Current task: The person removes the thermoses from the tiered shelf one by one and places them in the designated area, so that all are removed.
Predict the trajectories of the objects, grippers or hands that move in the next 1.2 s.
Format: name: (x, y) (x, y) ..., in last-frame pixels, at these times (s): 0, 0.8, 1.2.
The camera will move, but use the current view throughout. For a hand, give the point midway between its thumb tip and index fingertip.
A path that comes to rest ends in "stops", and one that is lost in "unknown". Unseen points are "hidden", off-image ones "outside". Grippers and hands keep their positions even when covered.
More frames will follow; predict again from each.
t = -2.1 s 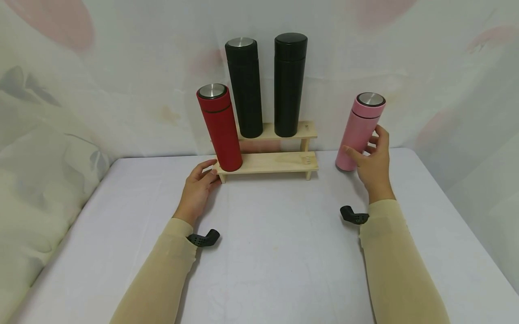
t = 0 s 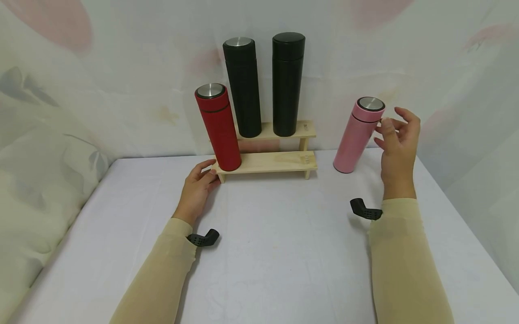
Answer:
right hand: (387, 111) (410, 97) (400, 92)

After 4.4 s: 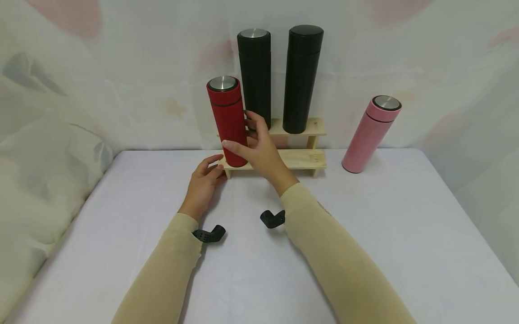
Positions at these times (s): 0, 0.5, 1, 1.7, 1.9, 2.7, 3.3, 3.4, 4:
red thermos: (229, 121) (229, 121) (229, 122) (233, 128) (235, 129) (249, 138) (278, 134) (285, 133) (320, 120)
right hand: (230, 125) (228, 125) (228, 125) (231, 131) (233, 133) (246, 143) (272, 140) (278, 138) (311, 126)

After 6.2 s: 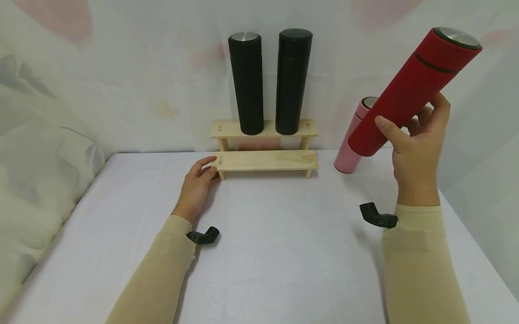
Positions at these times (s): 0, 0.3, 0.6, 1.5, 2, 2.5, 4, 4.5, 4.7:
red thermos: (410, 93) (422, 94) (427, 92) (418, 110) (407, 124) (399, 130) stops
right hand: (396, 99) (408, 97) (414, 98) (409, 114) (401, 125) (394, 131) (395, 134) (401, 131) (406, 129)

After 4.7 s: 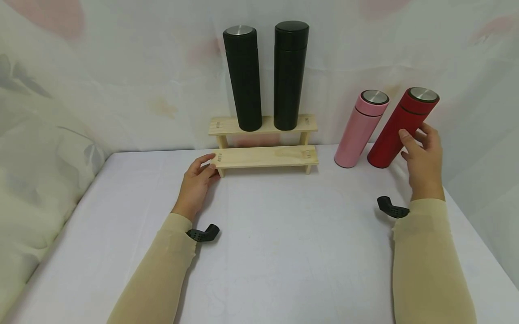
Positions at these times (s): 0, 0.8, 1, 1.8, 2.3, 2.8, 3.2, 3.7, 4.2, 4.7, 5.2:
right hand: (407, 123) (429, 111) (432, 110) (443, 99) (427, 92) (407, 91) (398, 92) (378, 95) (360, 98) (333, 92) (314, 78)

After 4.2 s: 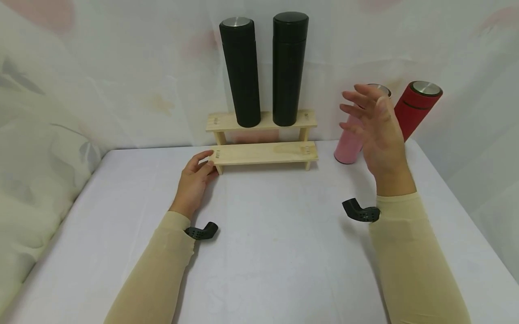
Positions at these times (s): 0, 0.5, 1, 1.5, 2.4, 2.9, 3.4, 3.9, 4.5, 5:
black thermos with black lid: (288, 70) (288, 70) (288, 70) (288, 70) (288, 69) (287, 69) (289, 70) (290, 73) (298, 79) (305, 91)
right hand: (361, 92) (333, 86) (314, 72) (305, 68) (287, 73) (285, 73) (284, 75) (284, 80) (289, 87) (294, 100)

